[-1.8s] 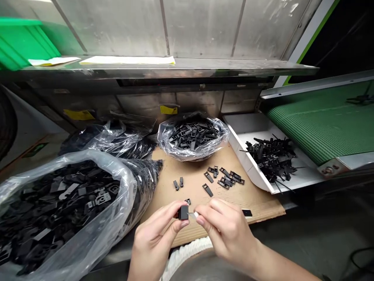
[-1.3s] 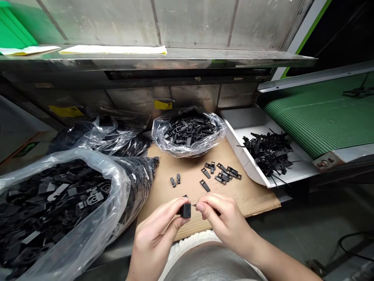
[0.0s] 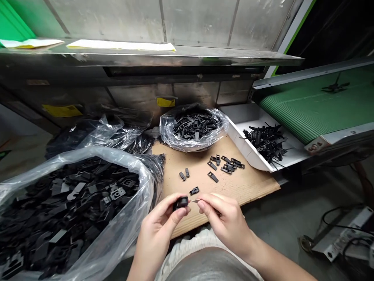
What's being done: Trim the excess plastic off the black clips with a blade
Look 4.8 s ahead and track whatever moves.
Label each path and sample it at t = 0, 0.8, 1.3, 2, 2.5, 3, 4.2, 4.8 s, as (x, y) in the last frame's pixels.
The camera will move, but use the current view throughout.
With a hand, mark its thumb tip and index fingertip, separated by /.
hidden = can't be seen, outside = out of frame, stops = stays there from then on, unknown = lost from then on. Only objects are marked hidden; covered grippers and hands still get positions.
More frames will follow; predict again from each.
utility knife: (215, 209) (216, 211) (252, 181) (260, 175) (255, 177) (240, 183) (250, 184) (240, 186)
black plastic clip: (182, 203) (184, 210) (222, 183) (238, 178) (234, 180) (223, 184) (228, 187) (214, 188)
left hand: (184, 206)/(183, 194) (184, 215)/(190, 208) (225, 187)/(226, 180) (241, 181)/(240, 176) (239, 186)/(234, 176) (229, 192)/(220, 180) (230, 192)/(225, 182) (215, 193)/(215, 186)
right hand: (202, 203)/(194, 207) (195, 209)/(197, 227) (247, 183)/(232, 177) (249, 178)/(238, 176) (251, 176)/(244, 182) (238, 186)/(228, 183) (234, 177)/(233, 181) (224, 182)/(222, 184)

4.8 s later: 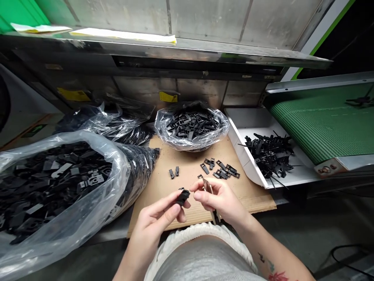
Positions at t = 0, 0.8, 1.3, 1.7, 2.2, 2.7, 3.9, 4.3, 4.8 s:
utility knife: (212, 201) (207, 204) (209, 227) (217, 209) (217, 209) (215, 209) (218, 207) stops
black plastic clip: (182, 197) (171, 203) hidden hidden hidden hidden hidden hidden hidden
black plastic clip: (181, 189) (181, 189) (181, 189) (183, 190) (185, 210) (184, 209) (185, 197) (188, 203) (185, 206)
left hand: (181, 203)/(186, 194) (169, 204)/(178, 201) unknown
right hand: (193, 193)/(193, 193) (191, 202)/(182, 201) (197, 207)/(194, 205) (210, 205)/(203, 205) (198, 217)/(189, 209) (207, 205)/(199, 210) (205, 203)/(197, 203) (205, 200)/(199, 211) (199, 206)/(199, 221)

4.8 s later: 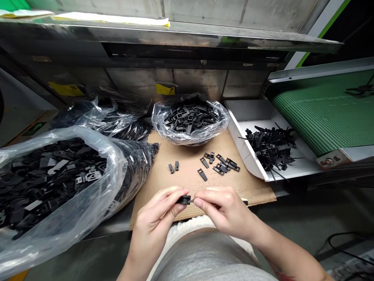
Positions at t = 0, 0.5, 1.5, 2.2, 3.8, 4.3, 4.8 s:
utility knife: (217, 202) (212, 202) (218, 198) (218, 203) hidden (351, 97) (368, 124)
black plastic clip: (183, 201) (182, 201) (188, 207) (186, 203) hidden hidden hidden
black plastic sprue: (363, 91) (363, 91) (363, 91) (363, 91) (363, 91) (360, 78) hidden
left hand: (183, 203)/(191, 193) (181, 205)/(189, 197) (187, 211)/(196, 202) (175, 207)/(193, 198) unknown
right hand: (196, 201)/(197, 215) (207, 204)/(192, 196) (209, 194)/(199, 188) (201, 199)/(198, 213) (310, 81)/(303, 79) (364, 64)/(365, 66) (318, 113)/(316, 109)

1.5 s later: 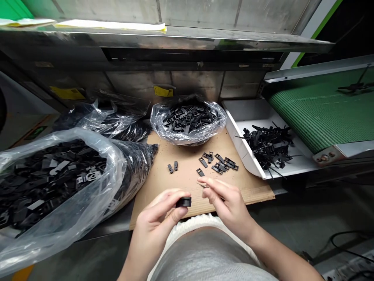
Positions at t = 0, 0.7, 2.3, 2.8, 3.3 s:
utility knife: (214, 194) (214, 199) hidden (345, 95) (356, 120)
black plastic sprue: (356, 88) (356, 88) (356, 88) (352, 76) hidden
left hand: (184, 206)/(192, 198) (172, 203)/(190, 194) unknown
right hand: (205, 191)/(195, 185) (198, 195)/(195, 209) (301, 80)/(295, 79) (355, 63)/(356, 65) (309, 110)/(307, 107)

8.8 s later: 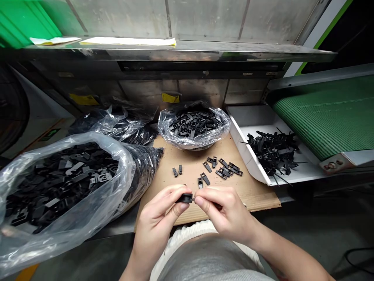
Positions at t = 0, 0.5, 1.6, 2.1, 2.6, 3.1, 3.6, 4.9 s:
utility knife: (215, 205) (223, 204) (226, 193) (221, 203) (211, 202) (222, 196) (210, 198) (215, 199)
black plastic clip: (185, 198) (186, 197) (198, 205) (191, 200) (191, 201) (194, 196) (185, 199) (175, 192)
left hand: (187, 202)/(193, 195) (189, 203)/(190, 190) (201, 212)/(202, 201) (183, 202)/(195, 193) (187, 202)/(194, 190) (194, 203)/(189, 190) (183, 204)/(180, 191) (177, 194)/(178, 180)
right hand: (198, 201)/(195, 215) (211, 199)/(198, 193) (210, 191)/(201, 181) (205, 198)/(202, 208) (201, 206)/(205, 221) (203, 200)/(200, 188) (197, 204)/(192, 191) (211, 204)/(198, 189)

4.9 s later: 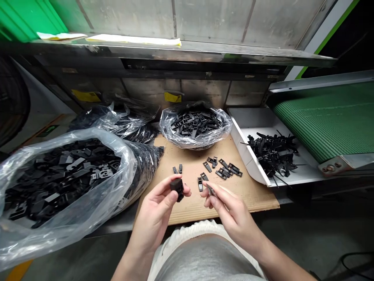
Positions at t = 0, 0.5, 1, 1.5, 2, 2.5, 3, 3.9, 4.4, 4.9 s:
utility knife: (216, 197) (217, 204) (214, 201) (205, 200) (215, 202) (212, 227) (212, 208) (200, 201) (201, 197) (203, 198)
black plastic clip: (178, 189) (186, 198) (187, 198) (187, 200) (186, 197) (192, 202) (193, 197) (181, 204) (188, 202) (188, 203)
left hand: (179, 190)/(180, 177) (187, 204)/(188, 191) (188, 203)/(189, 191) (186, 206)/(186, 192) (187, 204)/(189, 191) (184, 207)/(188, 197) (187, 205)/(188, 191) (175, 191)/(184, 189) (190, 202)/(194, 185) (197, 214)/(191, 183)
right hand: (212, 201)/(200, 186) (203, 206)/(191, 201) (212, 192)/(204, 204) (201, 193)/(201, 209) (192, 205)/(196, 209) (195, 202)/(192, 196) (195, 202)/(197, 193) (197, 203)/(189, 206) (203, 200)/(191, 201) (205, 200)/(194, 209)

